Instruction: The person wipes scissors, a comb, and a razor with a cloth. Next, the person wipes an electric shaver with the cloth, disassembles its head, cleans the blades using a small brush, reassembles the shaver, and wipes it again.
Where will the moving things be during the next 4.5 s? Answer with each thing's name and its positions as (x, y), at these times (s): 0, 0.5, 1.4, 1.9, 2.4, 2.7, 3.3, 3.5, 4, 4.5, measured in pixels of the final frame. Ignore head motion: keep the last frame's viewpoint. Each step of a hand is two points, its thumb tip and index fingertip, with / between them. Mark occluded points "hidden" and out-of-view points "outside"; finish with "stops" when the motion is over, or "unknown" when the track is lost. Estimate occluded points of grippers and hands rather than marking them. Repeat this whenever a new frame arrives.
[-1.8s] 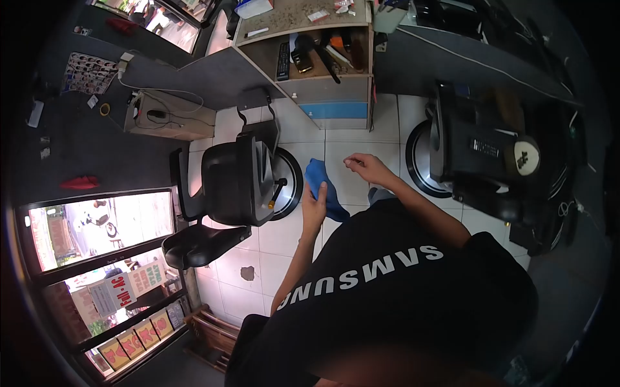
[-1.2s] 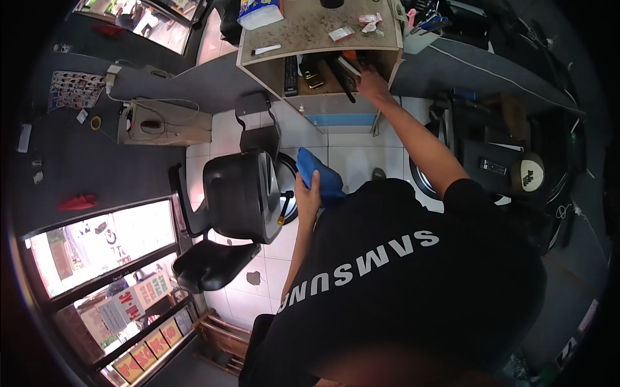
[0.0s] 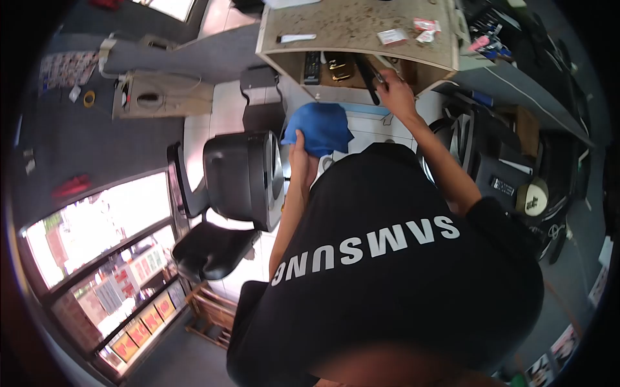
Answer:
blue cloth: (319, 128) (314, 118) (290, 134) (309, 130) (318, 138) (319, 141) (318, 126) (291, 134) (326, 135) (321, 141)
silver scissors: (379, 76) (328, 122) (325, 133) (323, 135) (326, 139) (330, 147) (337, 157) (353, 146) (513, 51) (495, 43)
left hand: (297, 129)/(305, 120) (311, 126)/(320, 118) (271, 138)/(279, 128) (302, 141)/(304, 128) (316, 148)/(316, 140) (311, 144)/(311, 140) (292, 139)/(302, 126) (267, 136)/(276, 122) (305, 134)/(313, 124) (300, 140)/(307, 131)
right hand: (379, 84)/(382, 72) (333, 130)/(338, 122) (331, 135)/(332, 143) (326, 140)/(323, 152) (331, 148)/(337, 154) (332, 151)/(340, 156) (338, 155)/(342, 172) (358, 152)/(356, 167) (529, 60)/(525, 58) (511, 14)/(513, 10)

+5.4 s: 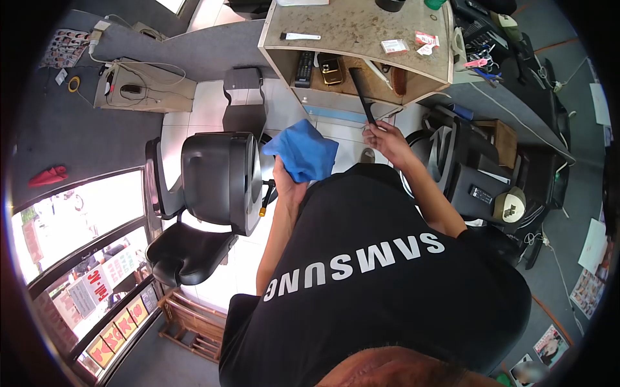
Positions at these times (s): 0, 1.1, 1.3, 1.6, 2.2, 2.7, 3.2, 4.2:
blue cloth: (302, 151) (299, 139) (292, 143) (297, 142) (276, 151) (301, 145) (272, 152) (294, 152)
large black comb: (362, 95) (300, 136) (303, 110) (289, 138) (308, 123) (297, 143) (305, 135) (298, 139)
left hand: (279, 149)/(292, 138) (278, 145)/(289, 131) (272, 151)/(280, 136) (278, 146)/(287, 134) (260, 156)/(266, 148) (287, 150)/(293, 144) (248, 158)/(254, 152) (270, 154)/(284, 144)
right hand: (372, 126)/(369, 127) (329, 140)/(330, 141) (339, 129)/(330, 117) (325, 158)/(305, 146) (344, 137)/(331, 131) (323, 151)/(326, 152) (334, 152)/(340, 165) (325, 150)/(328, 158)

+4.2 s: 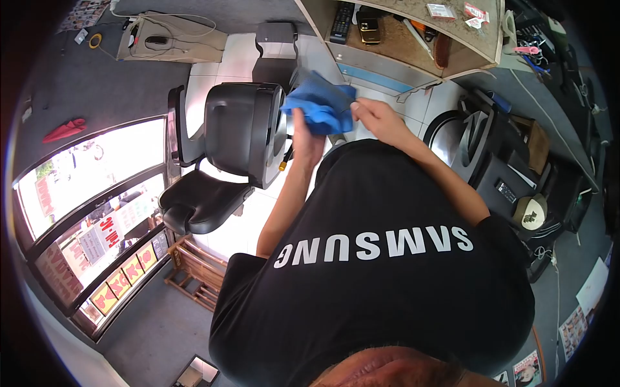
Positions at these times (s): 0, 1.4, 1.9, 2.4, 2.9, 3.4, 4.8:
blue cloth: (321, 106) (319, 87) (306, 95) (305, 91) (352, 102) (347, 105) (326, 101)
large black comb: (326, 92) (354, 67) (364, 81) (384, 80) (556, 56) hidden hidden
white straight razor: (418, 38) (418, 38) (418, 38) (418, 38) (418, 38) (418, 38) (410, 61)
left hand: (295, 105)/(312, 97) (280, 95)/(305, 77) (272, 100)/(299, 81) (267, 96)/(290, 78) (310, 96)/(338, 86) (307, 99)/(332, 89) (292, 100)/(319, 85)
right hand: (354, 107)/(356, 117) (377, 91)/(373, 76) (386, 104)/(379, 117) (400, 106)/(391, 100) (575, 64)/(571, 66) (564, 53)/(566, 55) (419, 76)/(411, 86)

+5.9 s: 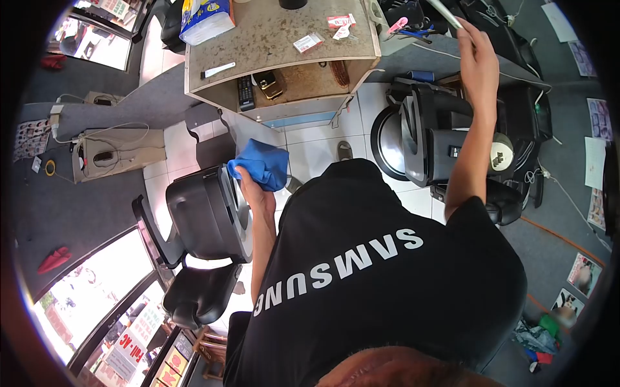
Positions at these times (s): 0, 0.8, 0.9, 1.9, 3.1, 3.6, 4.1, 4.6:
blue cloth: (262, 164) (266, 169) (266, 169) (251, 194) (254, 192) (241, 168) (251, 166) (267, 153)
gold and black electric shaver: (269, 85) (269, 85) (269, 85) (269, 85) (272, 81) (273, 135) (282, 153) (285, 162)
left hand: (236, 166)/(251, 156) (241, 171)/(256, 161) (240, 172)/(256, 162) (228, 200)/(243, 188) (232, 196)/(245, 185) (253, 172)/(245, 160) (250, 169)/(257, 162) (269, 155)/(263, 145)
right hand: (461, 31)/(456, 23) (437, 4)/outside (403, 51)/(390, 44) (320, 58)/(328, 46) (269, 99)/(284, 80) (283, 151)/(281, 122) (294, 170)/(289, 141) (289, 175)/(280, 145)

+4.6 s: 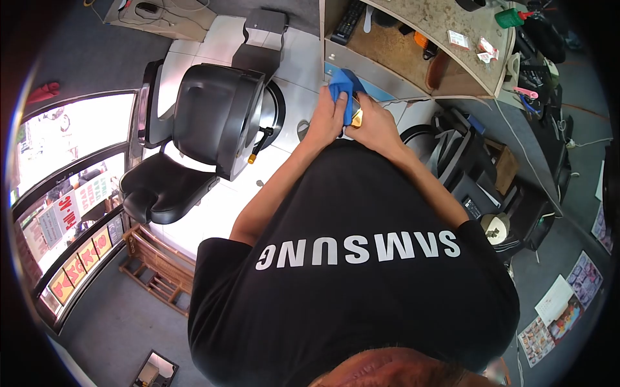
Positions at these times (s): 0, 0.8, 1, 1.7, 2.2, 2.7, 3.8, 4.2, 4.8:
blue cloth: (342, 92) (302, 98) (295, 111) (285, 119) (298, 151) (328, 126) (330, 135) (331, 141) (314, 126)
gold and black electric shaver: (355, 112) (318, 118) (307, 130) (358, 127) (369, 132) (351, 111) (350, 131) (354, 140) (348, 130)
left hand: (344, 95)/(342, 83) (299, 97)/(311, 97) (287, 99)/(305, 105) (281, 115)/(273, 125) (295, 141)/(287, 144) (306, 112)/(327, 114) (312, 122)/(330, 112) (315, 119)/(333, 118) (300, 110)/(320, 102)
right hand: (349, 126)/(359, 94) (320, 137)/(324, 102) (310, 148)/(313, 114) (366, 129)/(354, 122) (364, 137)/(364, 123) (351, 115)/(360, 97) (340, 150)/(353, 110) (348, 156)/(350, 122) (352, 149)/(353, 112)

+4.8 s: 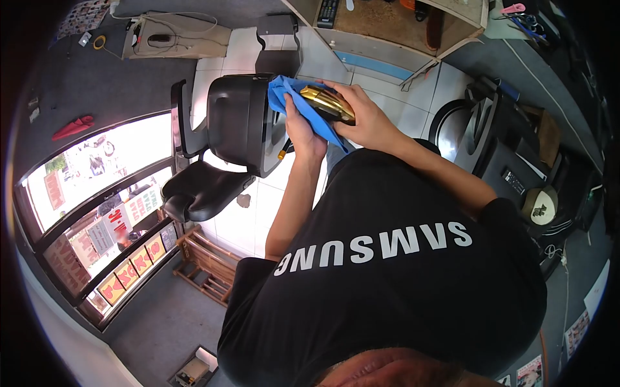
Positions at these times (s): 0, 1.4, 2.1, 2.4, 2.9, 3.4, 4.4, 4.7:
blue cloth: (303, 108) (301, 89) (327, 90) (328, 97) (326, 98) (319, 101) (319, 104) (306, 112)
gold and black electric shaver: (327, 104) (331, 87) (339, 74) (333, 78) (334, 72) (334, 71) (333, 94) (333, 92)
left hand: (284, 96)/(306, 85) (336, 93)/(330, 82) (320, 95)/(310, 78) (329, 96)/(333, 91) (326, 97)/(325, 85) (311, 97)/(310, 88) (308, 102)/(303, 96) (285, 100)/(295, 91)
right hand: (336, 122)/(328, 85) (333, 114)/(333, 75) (334, 103)/(341, 60) (334, 105)/(339, 64) (335, 103)/(340, 60) (334, 104)/(338, 60) (337, 120)/(334, 80) (346, 120)/(334, 83)

